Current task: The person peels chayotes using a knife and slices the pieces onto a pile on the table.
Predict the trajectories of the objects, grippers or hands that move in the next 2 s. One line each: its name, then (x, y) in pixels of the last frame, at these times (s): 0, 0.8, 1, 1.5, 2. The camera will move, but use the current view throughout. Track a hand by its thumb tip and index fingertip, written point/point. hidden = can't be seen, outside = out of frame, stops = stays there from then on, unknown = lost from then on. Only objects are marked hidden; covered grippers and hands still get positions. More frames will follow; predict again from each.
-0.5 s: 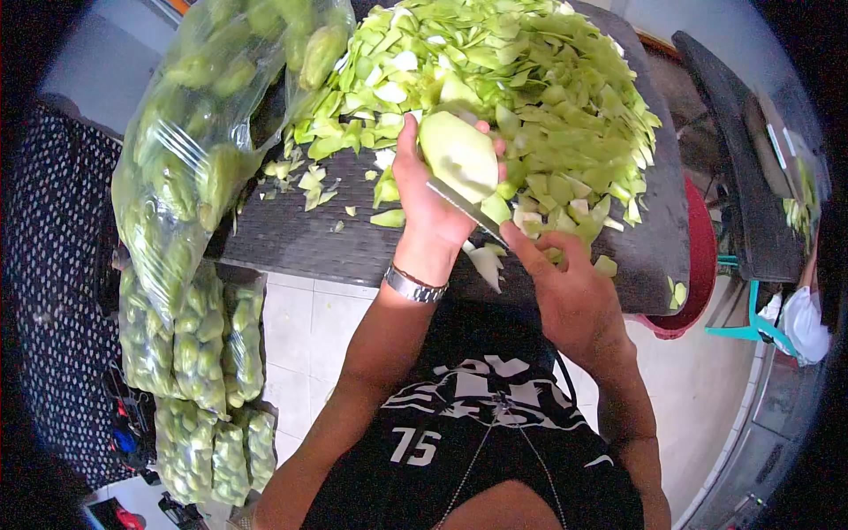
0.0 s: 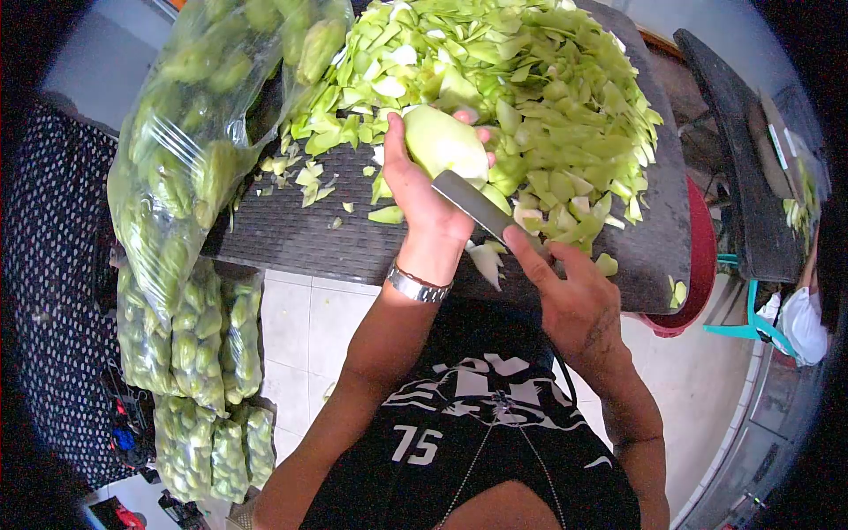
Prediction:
peeled pale green chayote: (447, 147) (464, 166) (468, 151) (478, 166) (488, 180)
kitchen knife: (486, 215) (491, 203) (495, 203) (533, 157) (502, 109)
left hand: (388, 118)/(443, 108) (404, 138)/(459, 129) (426, 129)/(459, 128) (440, 127)/(480, 131) (458, 137)/(501, 144)
right hand: (553, 280)/(513, 235) (546, 281)/(516, 221) (545, 277)/(516, 215) (529, 223)/(565, 150) (503, 186)/(537, 135)

